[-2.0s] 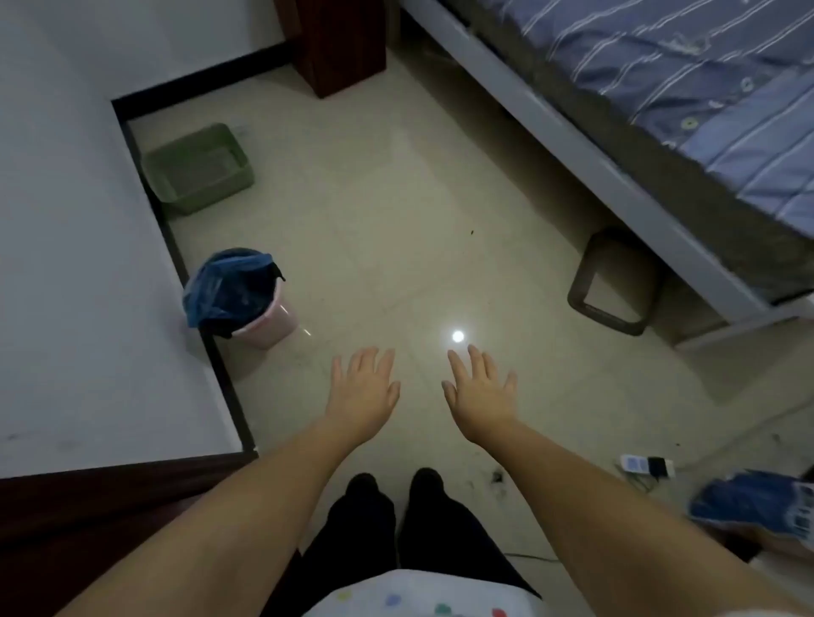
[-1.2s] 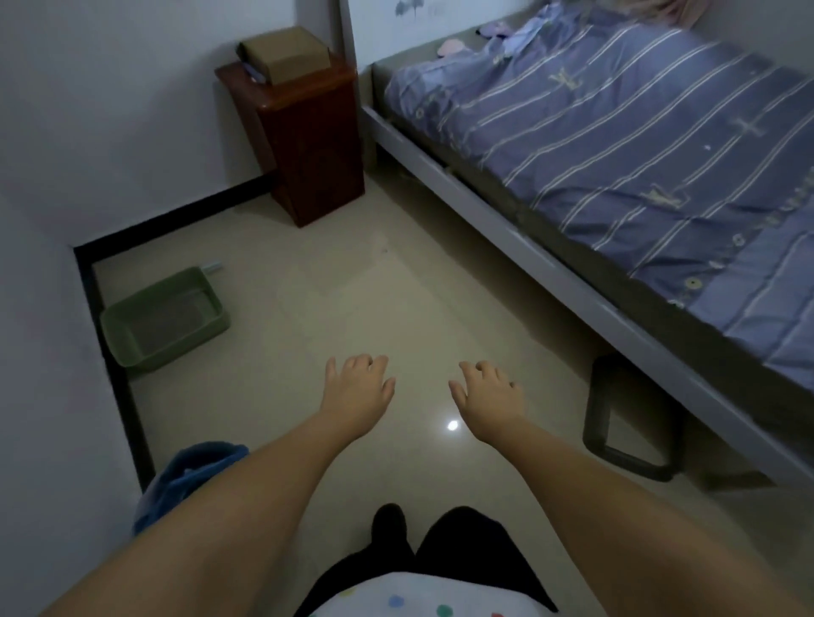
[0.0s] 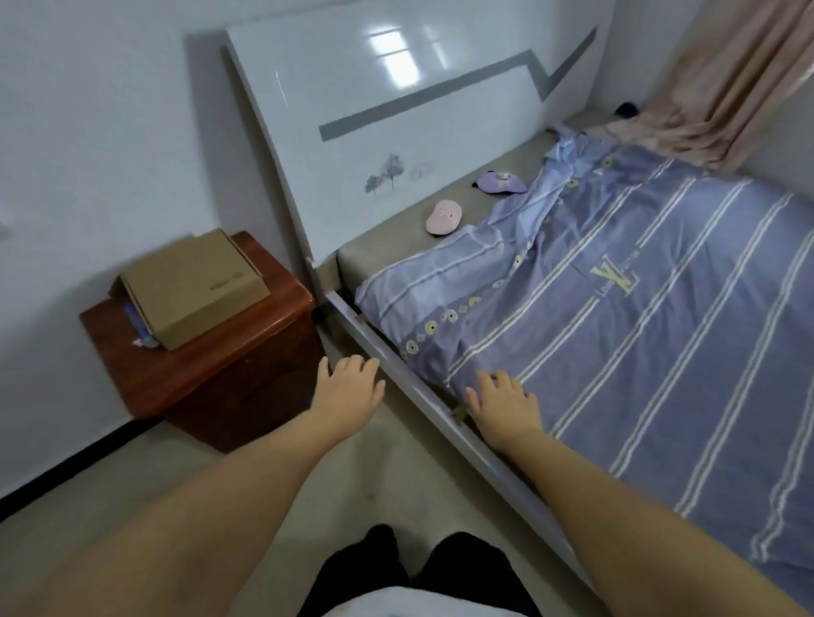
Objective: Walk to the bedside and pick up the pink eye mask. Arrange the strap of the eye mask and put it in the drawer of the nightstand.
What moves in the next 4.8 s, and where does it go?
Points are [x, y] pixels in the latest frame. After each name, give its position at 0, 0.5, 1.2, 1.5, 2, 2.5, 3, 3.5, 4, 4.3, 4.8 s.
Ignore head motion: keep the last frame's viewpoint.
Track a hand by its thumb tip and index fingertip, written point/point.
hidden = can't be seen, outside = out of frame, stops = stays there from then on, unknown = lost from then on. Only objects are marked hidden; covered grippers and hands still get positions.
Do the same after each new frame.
pink eye mask: [444, 218] [444, 218] [444, 218] [442, 215] [456, 155] [456, 139] [420, 138] [312, 185] [278, 226] [281, 215] [278, 205]
left hand: [382, 381]/[376, 361] [398, 244]/[393, 238] [417, 246]/[415, 240] [416, 249]/[415, 242] [443, 160]/[441, 147] [447, 125]/[448, 129] [431, 179]/[434, 165] [245, 226]/[250, 241] [258, 219]/[247, 221] [243, 198]/[237, 202] [200, 202]/[239, 213]
right hand: [470, 388]/[478, 383] [462, 247]/[467, 250] [445, 226]/[459, 224] [445, 224]/[453, 228] [459, 159]/[460, 168] [469, 127]/[466, 132] [419, 141]/[411, 146] [323, 200]/[317, 193] [287, 244]/[272, 242] [282, 234]/[265, 223] [275, 216]/[271, 212]

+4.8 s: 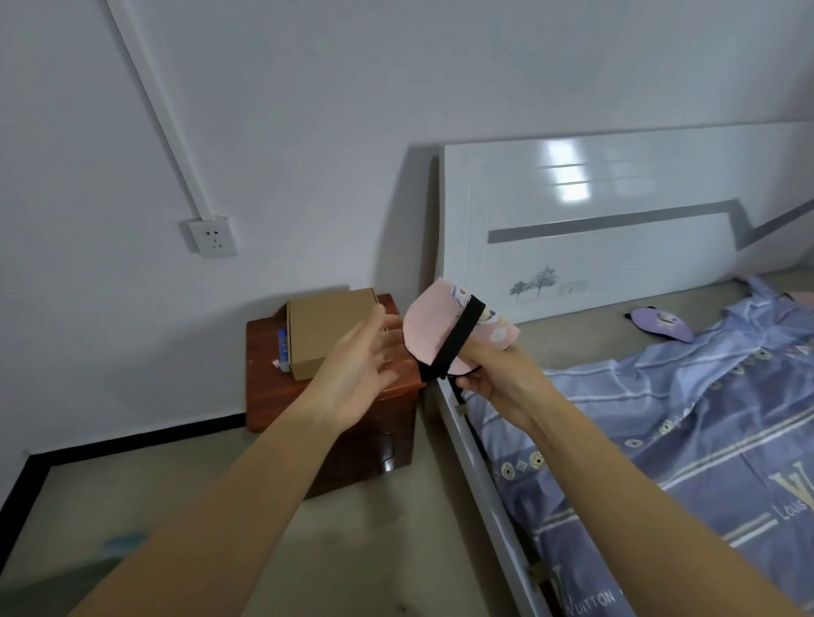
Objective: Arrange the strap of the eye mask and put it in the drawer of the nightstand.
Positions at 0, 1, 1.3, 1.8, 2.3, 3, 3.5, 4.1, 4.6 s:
pink eye mask: [454, 329] [378, 442] [391, 437] [393, 405] [398, 411] [404, 463] [317, 440] [312, 433] [312, 433]
wooden nightstand drawer: [354, 429] [354, 429] [354, 429] [348, 424] [353, 422] [360, 464] [377, 459] stops
left hand: [391, 307]/[414, 318] [355, 439]/[362, 442] [303, 445]/[306, 442] [285, 441]/[275, 423] [277, 458]/[272, 441] [289, 504]/[274, 485] [300, 444]/[301, 444] [314, 447]/[311, 454] [468, 333]/[466, 333]
right hand: [447, 336]/[443, 329] [389, 436]/[383, 441] [397, 428]/[400, 434] [407, 403]/[406, 391] [411, 407]/[411, 406] [418, 461]/[416, 461] [328, 434]/[332, 436] [369, 423]/[376, 423] [511, 354]/[523, 349]

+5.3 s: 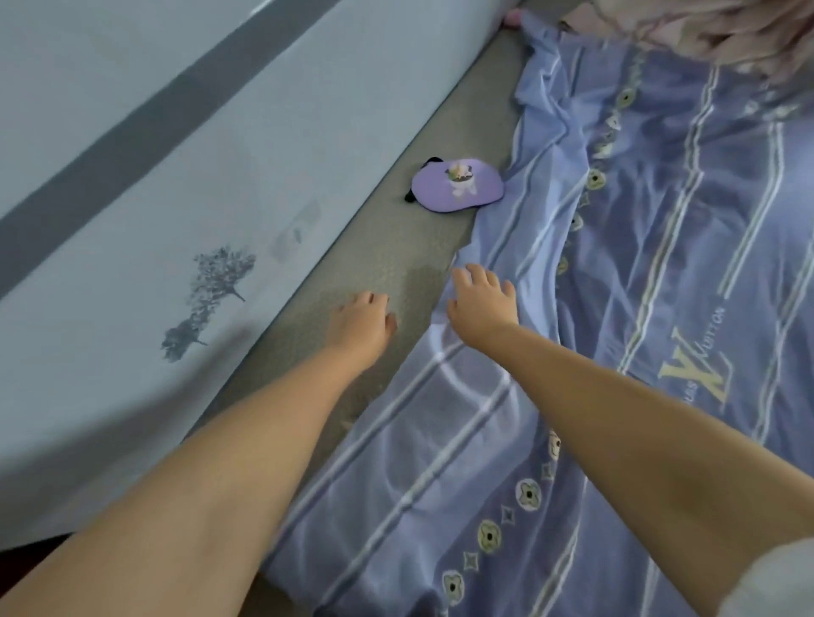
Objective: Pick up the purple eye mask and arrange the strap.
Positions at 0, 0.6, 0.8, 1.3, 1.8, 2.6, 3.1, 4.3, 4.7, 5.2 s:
purple eye mask: [457, 184] [451, 180] [423, 168] [537, 354] hidden hidden hidden hidden hidden hidden
left hand: [389, 310]/[381, 298] [392, 278]/[390, 261] [392, 280]/[390, 263] [502, 299]/[533, 299] unknown
right hand: [459, 298]/[456, 267] [453, 201]/[441, 173] [448, 190]/[434, 161] [553, 310]/[553, 324] unknown

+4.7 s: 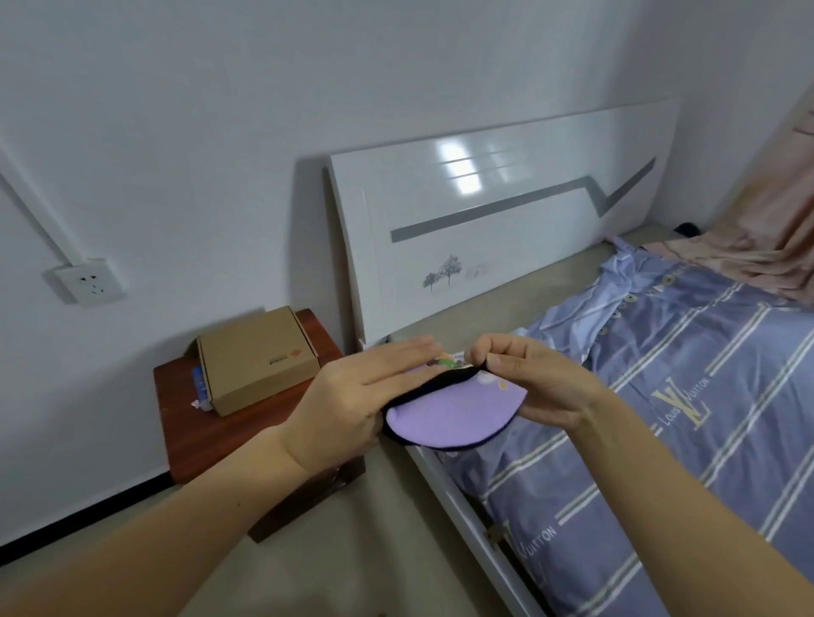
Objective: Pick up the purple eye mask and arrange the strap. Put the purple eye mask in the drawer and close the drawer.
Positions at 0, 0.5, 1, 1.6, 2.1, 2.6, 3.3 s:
purple eye mask: [454, 406] [393, 366] [323, 388] [304, 449] [306, 453] [300, 446] hidden
wooden nightstand drawer: [306, 474] [306, 474] [306, 474] [306, 474] [306, 474] [298, 471] [282, 437]
left hand: [421, 391]/[441, 353] [372, 370]/[394, 334] [302, 397]/[310, 399] [287, 459]/[290, 459] [291, 461]/[293, 464] [252, 508]/[257, 508] [230, 454]/[233, 454]
right hand: [487, 360]/[476, 365] [416, 348]/[422, 343] [349, 376]/[331, 374] [320, 442]/[325, 452] [324, 446]/[323, 451] [339, 449]/[336, 458] [326, 409]/[323, 407]

